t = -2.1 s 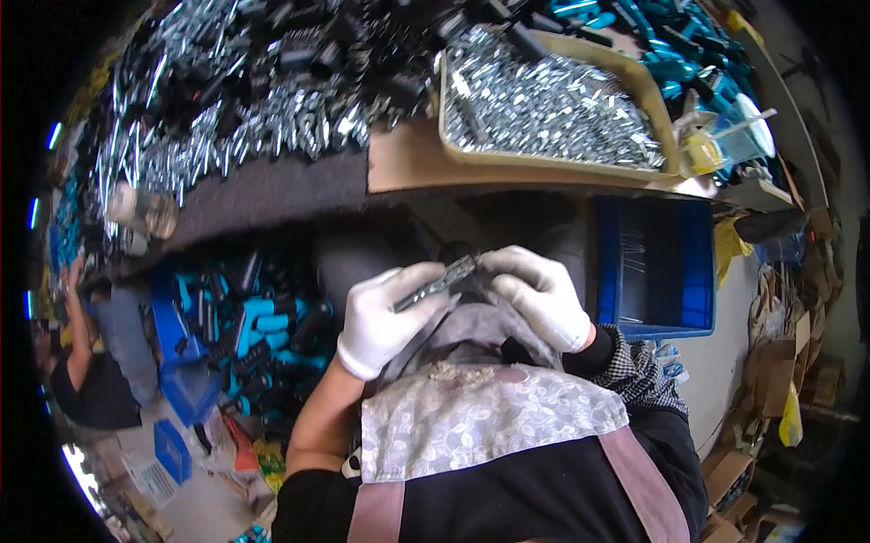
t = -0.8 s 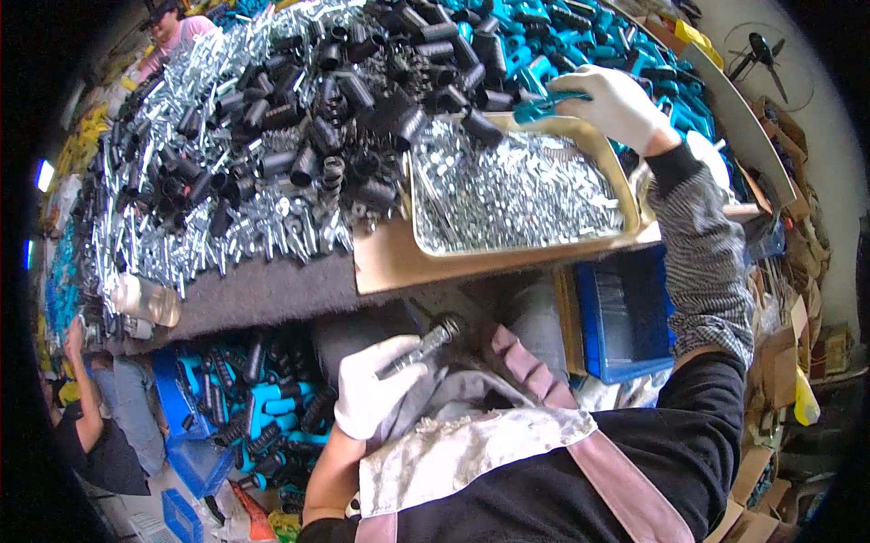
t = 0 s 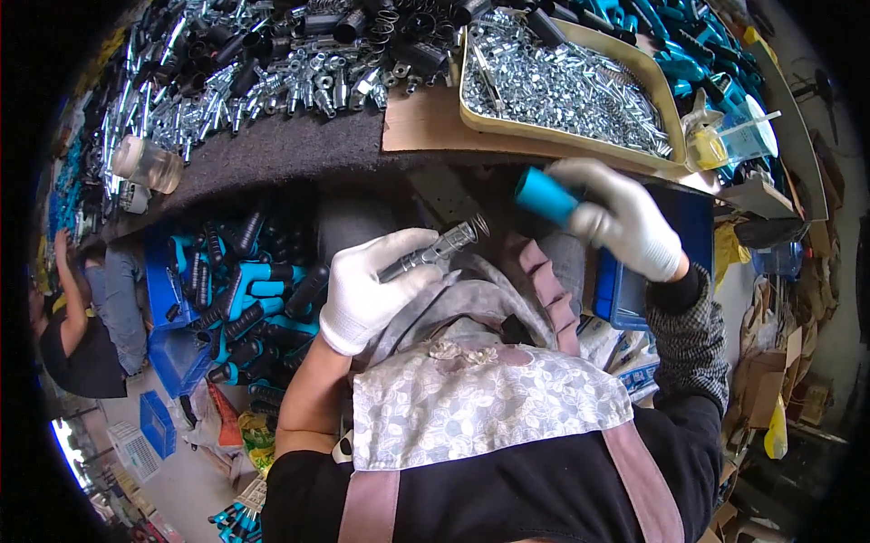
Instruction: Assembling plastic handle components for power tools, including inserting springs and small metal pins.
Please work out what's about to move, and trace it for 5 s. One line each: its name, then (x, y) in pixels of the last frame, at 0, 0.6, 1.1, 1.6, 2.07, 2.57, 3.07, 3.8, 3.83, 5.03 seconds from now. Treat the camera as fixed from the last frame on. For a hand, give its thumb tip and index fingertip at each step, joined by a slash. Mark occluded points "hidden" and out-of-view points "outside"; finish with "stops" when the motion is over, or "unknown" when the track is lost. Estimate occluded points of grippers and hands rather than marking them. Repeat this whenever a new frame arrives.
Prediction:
metal barrel with spring: (432, 251) (434, 282) (441, 302) hidden hidden hidden hidden hidden hidden hidden
teal plastic tube housing: (549, 198) (487, 273) (483, 296) (477, 302) (508, 268) (487, 266) (478, 263) (447, 280) (448, 282) (465, 254)
left hand: (430, 274)/(429, 239) (460, 302)/(452, 262) (472, 325)/(480, 275) (501, 318)/(503, 268) (496, 297)/(504, 248) (477, 297)/(482, 247) (469, 293)/(470, 246) (464, 293)/(467, 258) (463, 293)/(466, 259) (453, 280)/(473, 231)
right hand: (573, 215)/(556, 173) (515, 295)/(495, 251) (504, 302)/(483, 263) (493, 299)/(472, 254) (597, 91)/(604, 91) (600, 91)/(604, 86) (624, 74)/(627, 66) (482, 276)/(478, 262) (481, 281)/(478, 264) (477, 266)/(486, 237)

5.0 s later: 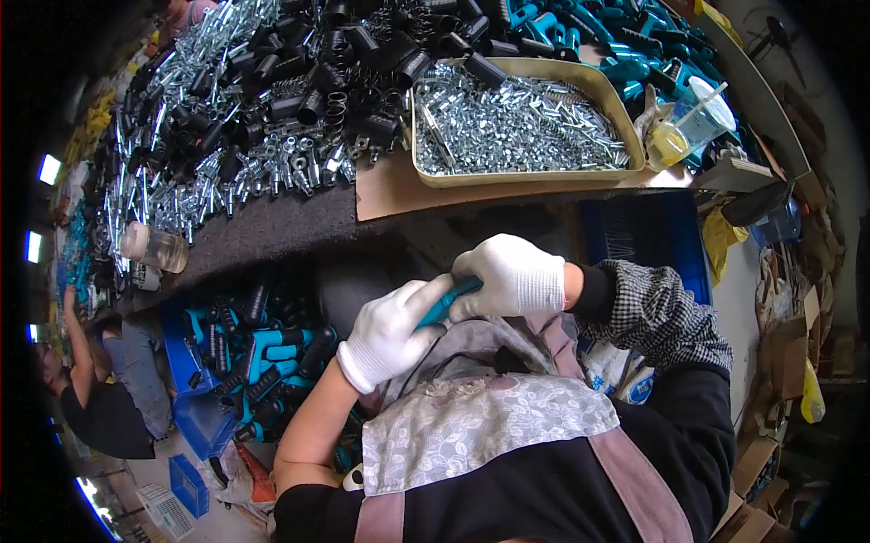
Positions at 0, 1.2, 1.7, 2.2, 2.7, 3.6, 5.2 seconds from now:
teal plastic tube housing: (447, 301) (446, 285) (452, 284) (437, 296) (430, 299) (446, 276) (401, 249)
left hand: (440, 326)/(448, 280) (428, 312)/(428, 273) (433, 309)/(434, 270) (436, 313)/(439, 244) (444, 315)/(430, 245) (436, 309)/(430, 273) (385, 278)/(404, 247)
right hand: (459, 311)/(466, 282) (510, 116)/(510, 108) (497, 130)/(498, 120) (449, 280)/(448, 266) (465, 302)/(445, 277) (492, 141)/(497, 131) (390, 263)/(387, 235)

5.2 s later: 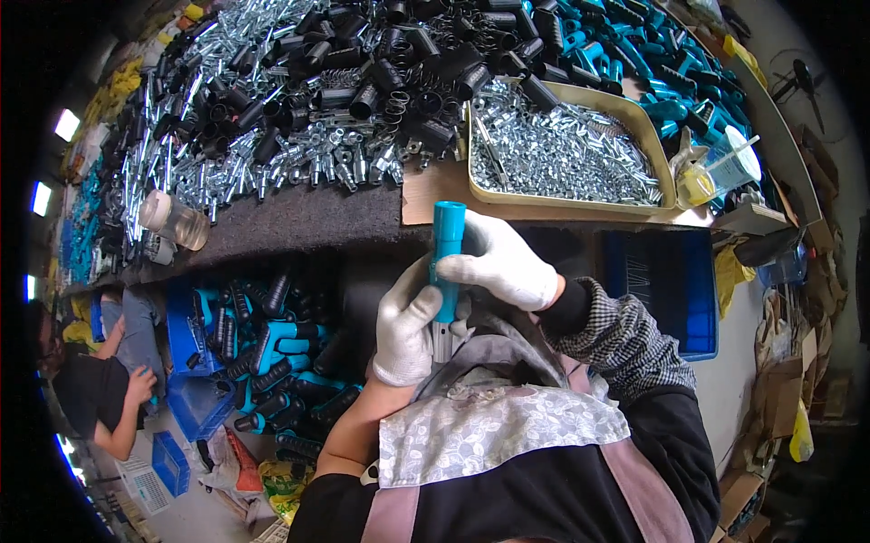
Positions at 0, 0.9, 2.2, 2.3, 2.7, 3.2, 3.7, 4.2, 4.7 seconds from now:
metal barrel with spring: (443, 339) (422, 333) hidden hidden hidden hidden hidden hidden hidden
teal plastic tube housing: (447, 258) (408, 250) (437, 325) (474, 268) (497, 268) (453, 313) (504, 269) (484, 269) (480, 293)
black ribbed sleeve: hidden hidden (443, 284) (459, 292) (480, 290) (483, 298) (487, 290) (470, 291) (461, 314)
teal and black pistol-grip handle: hidden hidden hidden hidden hidden hidden (636, 63) (631, 37) (549, 248)
thin coil spring: hidden hidden hidden hidden (623, 163) (581, 201) (523, 252) (500, 253) (501, 277)
left hand: (432, 284)/(448, 256) (386, 268)/(407, 249) (456, 302)/(447, 254) (472, 316)/(459, 273) (494, 315)/(475, 275) (495, 326)/(475, 274) (505, 320)/(477, 268) (490, 325)/(458, 263) (479, 344)/(453, 289)
right hand: (438, 271)/(434, 242) (436, 139)/(442, 120) (490, 270)/(462, 262) (538, 235)/(518, 223) (611, 162)/(618, 155) (517, 271)/(515, 260) (641, 87)/(642, 82) (645, 71)/(655, 52) (548, 262)/(560, 203)

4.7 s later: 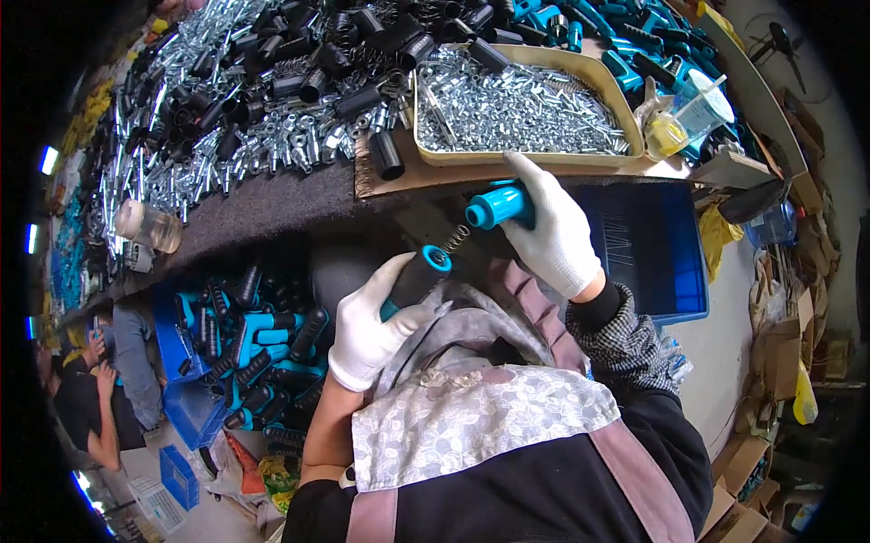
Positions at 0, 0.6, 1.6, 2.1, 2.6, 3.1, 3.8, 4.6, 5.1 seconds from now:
metal barrel with spring: hidden hidden hidden hidden hidden hidden (386, 296) (405, 289) (420, 299)
teal plastic tube housing: (435, 259) (386, 324) (359, 300) (373, 310) (386, 319) (398, 327) (427, 306) (441, 293) (460, 299)
black ribbed sleeve: (417, 282) (423, 312) (380, 276) (417, 339) (418, 316) (424, 320) (451, 306) hidden hidden
teal and black pistol-grip handle: (506, 206) (493, 287) (447, 225) (493, 305) (455, 298) (477, 312) (507, 293) (544, 269) (550, 274)
metal nozzle tip: hidden hidden hidden hidden hidden hidden (232, 180) (373, 292) (381, 297)
left hand: (436, 312)/(409, 259) (423, 345)/(418, 293) (395, 310)/(382, 290) (408, 341)/(405, 317) (410, 323)/(405, 307) (402, 326)/(397, 313) (236, 189)/(232, 183) (368, 283)/(370, 280) (387, 299)/(388, 288)
right hand: (507, 222)/(512, 158) (501, 313)/(468, 273) (520, 243)/(484, 214) (510, 235)/(471, 219) (464, 297)/(439, 279) (447, 271)/(456, 266) (425, 338)/(407, 296) (440, 312)/(420, 271) (446, 318)/(430, 281)

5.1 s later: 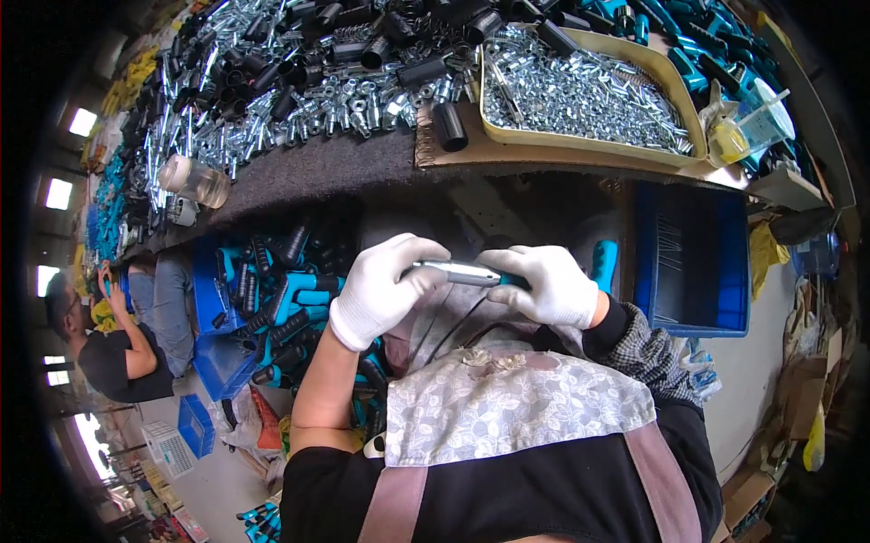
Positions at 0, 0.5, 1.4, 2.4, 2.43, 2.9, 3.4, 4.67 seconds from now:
metal barrel with spring: (470, 274) (469, 277) (473, 271) (477, 269) (476, 271) (565, 194) hidden hidden
teal plastic tube housing: (511, 280) (509, 279) (513, 273) (517, 271) (516, 272) (547, 251) (501, 241) hidden
teal and black pistol-grip handle: (604, 266) (597, 270) (606, 264) (610, 250) (609, 251) (509, 273) (478, 285) (487, 264)
metal nozzle tip: (432, 267) (424, 269) (433, 263) (431, 262) (429, 264) (583, 143) hidden hidden
left hand: (438, 270)/(440, 259) (432, 285)/(430, 253) (429, 279)/(440, 262) (459, 286)/(440, 248) (461, 287)/(444, 251) (471, 315)/(445, 210) (466, 295)/(470, 256) (492, 273)/(483, 259)
right hand: (494, 297)/(483, 258) (494, 296)/(485, 267) (500, 289)/(493, 257) (502, 286)/(491, 257) (502, 288)/(490, 260) (593, 235)/(537, 210) (491, 246)/(490, 242) (485, 245)/(481, 231)

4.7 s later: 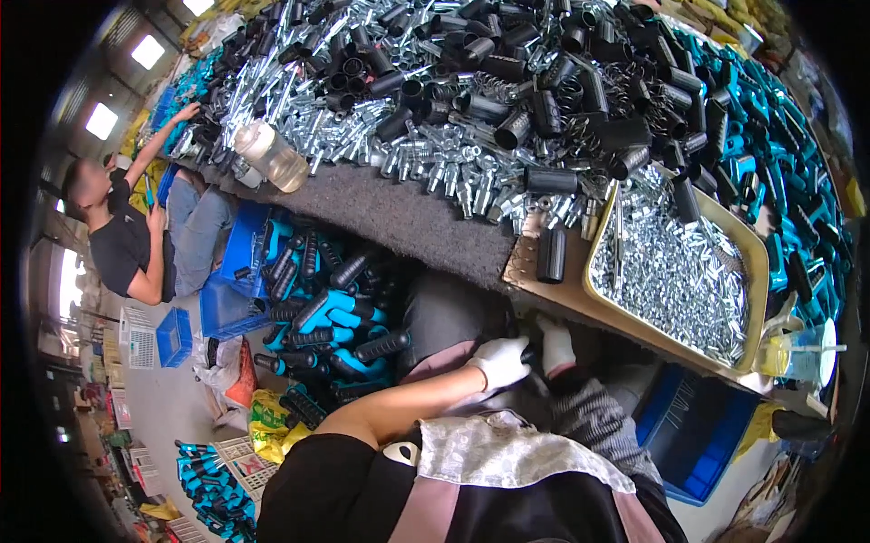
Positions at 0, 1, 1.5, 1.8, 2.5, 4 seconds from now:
teal and black pistol-grip handle: (525, 353) (411, 323) (329, 317) (334, 311) hidden hidden
black plastic sleeve: (551, 254) (551, 254) (551, 254) (551, 254) (551, 254) (584, 245)
left hand: (526, 367)/(524, 349) (400, 352)/(402, 298) (328, 349)/(316, 324) (325, 332)/(315, 301) (517, 288)/(525, 236) (500, 152)/(510, 126)
right hand: (532, 333)/(534, 318) (600, 338)/(588, 322) (573, 329)/(565, 324) (561, 326)/(553, 321) (576, 347)/(577, 331) (563, 287)/(567, 247)

